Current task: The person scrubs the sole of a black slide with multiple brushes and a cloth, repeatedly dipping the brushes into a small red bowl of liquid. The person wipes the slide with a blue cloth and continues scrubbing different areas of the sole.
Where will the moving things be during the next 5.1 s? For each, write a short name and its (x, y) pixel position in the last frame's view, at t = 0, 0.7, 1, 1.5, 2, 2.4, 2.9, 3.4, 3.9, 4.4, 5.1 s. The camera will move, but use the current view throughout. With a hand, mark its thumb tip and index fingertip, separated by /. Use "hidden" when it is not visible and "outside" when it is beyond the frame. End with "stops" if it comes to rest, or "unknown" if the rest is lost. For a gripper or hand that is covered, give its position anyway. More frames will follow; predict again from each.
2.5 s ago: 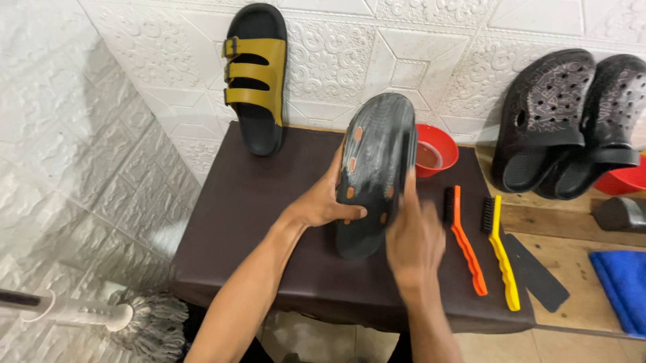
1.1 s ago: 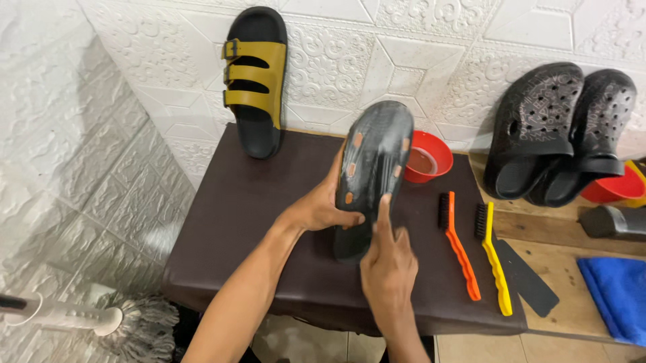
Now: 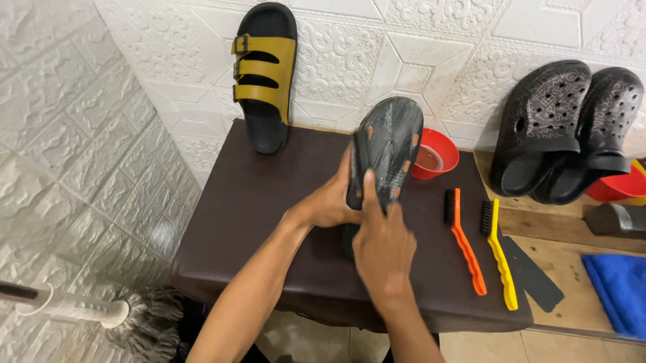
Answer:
black brush: (367, 175) (399, 150) (395, 168) (422, 158) (433, 149) (429, 150) (411, 149) (405, 213) (491, 223) (473, 228) (474, 234)
left hand: (382, 223)/(364, 128) (380, 217)/(364, 128) (377, 213)/(363, 128) (377, 215)/(362, 131) (378, 216)/(366, 128) (379, 216)/(365, 128) (379, 214)/(367, 126) (378, 211)/(362, 134) (375, 213)/(365, 139) (368, 214)/(364, 144) (373, 211)/(362, 135)
right hand: (369, 210)/(368, 172) (395, 186)/(395, 150) (386, 210)/(392, 172) (408, 191)/(413, 158) (420, 181)/(426, 149) (416, 181)/(422, 151) (400, 179)/(404, 147) (403, 248)/(407, 217) (489, 235)/(489, 225) (479, 234)/(479, 225) (526, 238)/(528, 232)

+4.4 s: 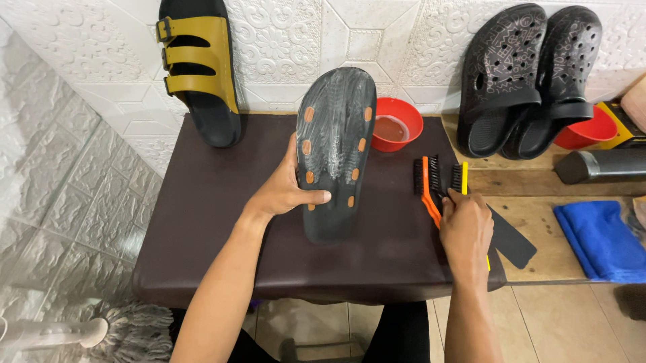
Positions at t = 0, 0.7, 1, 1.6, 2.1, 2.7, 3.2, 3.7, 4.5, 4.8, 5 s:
yellow brush: (466, 194) (466, 194) (466, 194) (331, 180) (328, 119) (321, 106) (339, 113) (338, 161) (361, 104) (347, 187) (366, 114)
left hand: (329, 199)/(314, 125) (331, 196)/(309, 116) (332, 195)/(308, 114) (330, 193)/(310, 128) (336, 197)/(320, 136) (341, 202)/(328, 133) (338, 203)/(327, 135) (336, 198)/(323, 132) (340, 201)/(327, 136) (336, 193)/(324, 135) (337, 201)/(325, 140)
right hand: (448, 202)/(449, 192) (493, 201)/(495, 193) (484, 214)/(493, 215) (345, 206)/(335, 177) (349, 156)/(335, 111) (347, 137)/(342, 98) (357, 145)/(357, 107) (358, 183)/(358, 151) (375, 136)/(376, 111) (367, 215)/(371, 184) (381, 149)/(385, 114)

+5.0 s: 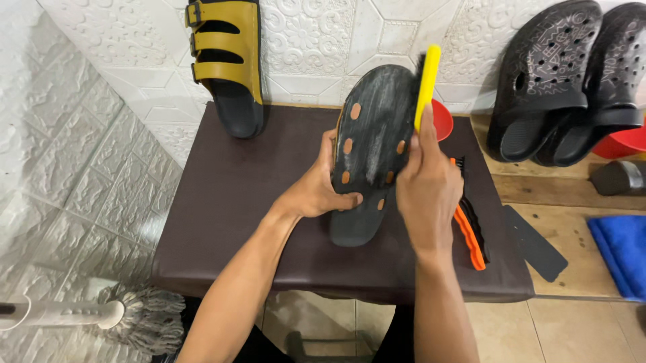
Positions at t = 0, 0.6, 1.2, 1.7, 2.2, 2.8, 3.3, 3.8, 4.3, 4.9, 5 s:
yellow brush: (424, 114) (423, 121) (414, 171) (416, 168) (434, 133) (441, 110) (423, 128) (403, 152) (410, 204) (498, 215) (499, 218)
right hand: (415, 149)/(422, 112) (414, 152)/(420, 117) (408, 194)/(415, 161) (400, 169)/(422, 161) (424, 137)/(430, 102) (422, 123)/(426, 86) (412, 134)/(416, 95) (393, 159)/(391, 119) (406, 209)/(414, 173) (454, 190)/(482, 182) (442, 192)/(471, 185)

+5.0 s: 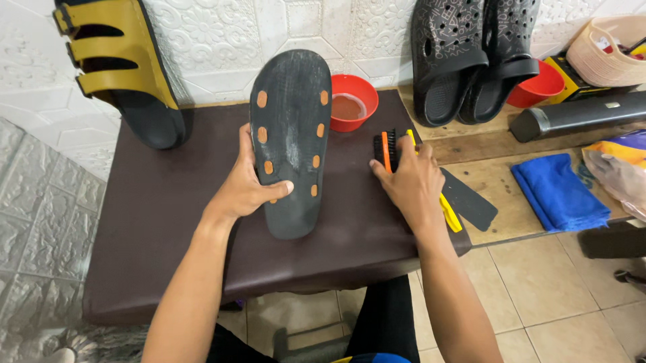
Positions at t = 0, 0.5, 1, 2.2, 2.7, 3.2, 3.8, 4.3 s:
black brush: (395, 158) (395, 158) (395, 158) (389, 172) stops
orange brush: (392, 177) (392, 177) (392, 177) (398, 182) (412, 179) stops
blue cloth: (558, 193) (558, 193) (558, 193) (558, 193) (558, 193) (556, 182) (426, 89) (286, 70)
left hand: (291, 186)/(270, 126) (291, 183)/(271, 124) (292, 180)/(266, 121) (290, 181)/(268, 122) (288, 188)/(263, 130) (292, 181)/(264, 119) (292, 179)/(247, 98) (291, 184)/(255, 98)
right hand: (375, 164)/(401, 152) (399, 152)/(406, 152) (450, 150)/(459, 139) (387, 191)/(395, 201) (418, 180)/(430, 188) (533, 178)/(554, 168) (437, 68)/(445, 67) (264, 95)/(243, 43)

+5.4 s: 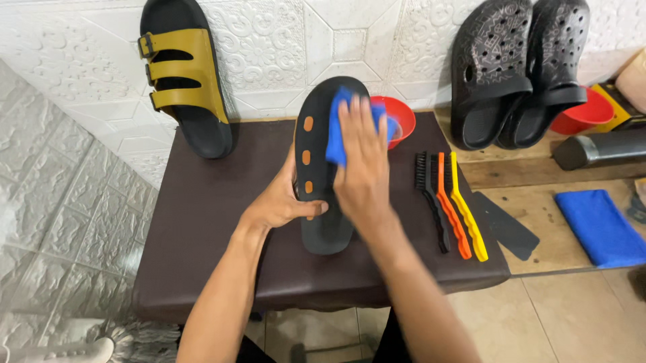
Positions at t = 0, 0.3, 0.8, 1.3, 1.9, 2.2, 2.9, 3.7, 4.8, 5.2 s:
blue cloth: (355, 126) (354, 210) (333, 124) (362, 170) (350, 203) (394, 227) (565, 210) (551, 211) (514, 212) (514, 212)
left hand: (328, 213)/(314, 131) (327, 215)/(316, 135) (323, 214)/(310, 139) (323, 212)/(311, 136) (326, 212)/(308, 131) (323, 208)/(304, 131) (327, 201)/(300, 122) (327, 202)/(308, 131) stops
right hand: (339, 152)/(343, 107) (351, 227)/(352, 198) (318, 152)/(292, 119) (384, 191)/(369, 166) (366, 229)/(334, 190) (396, 199)/(400, 175) (574, 205)/(587, 170) (564, 205)/(561, 162) (457, 209)/(463, 207) (425, 210)/(436, 211)

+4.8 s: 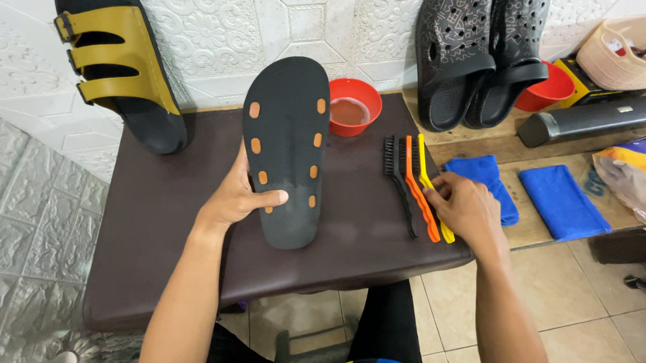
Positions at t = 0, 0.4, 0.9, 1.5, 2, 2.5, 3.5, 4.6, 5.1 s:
black slide with orange-dotted sole: (288, 151) (287, 152) (287, 154) (284, 149) (250, 148) (235, 155) (236, 157) stops
black brush: (401, 186) (395, 185) (376, 118) (352, 111) (333, 140) (258, 219) (239, 193) (210, 191) (220, 192)
left hand: (284, 200)/(263, 119) (287, 201)/(260, 120) (273, 188)/(260, 120) (254, 160)/(259, 126) (228, 137)/(225, 115) (217, 139)/(202, 108) (221, 144)/(205, 112) (225, 145)/(203, 112) (204, 132)/(194, 114)
right hand: (427, 192)/(433, 189) (395, 195)/(407, 195) (395, 126)/(392, 116) (369, 113)/(366, 106) (373, 141)/(368, 134) (312, 242)/(306, 211) (306, 215)/(295, 186) (284, 204)/(267, 180) (294, 213)/(277, 187)

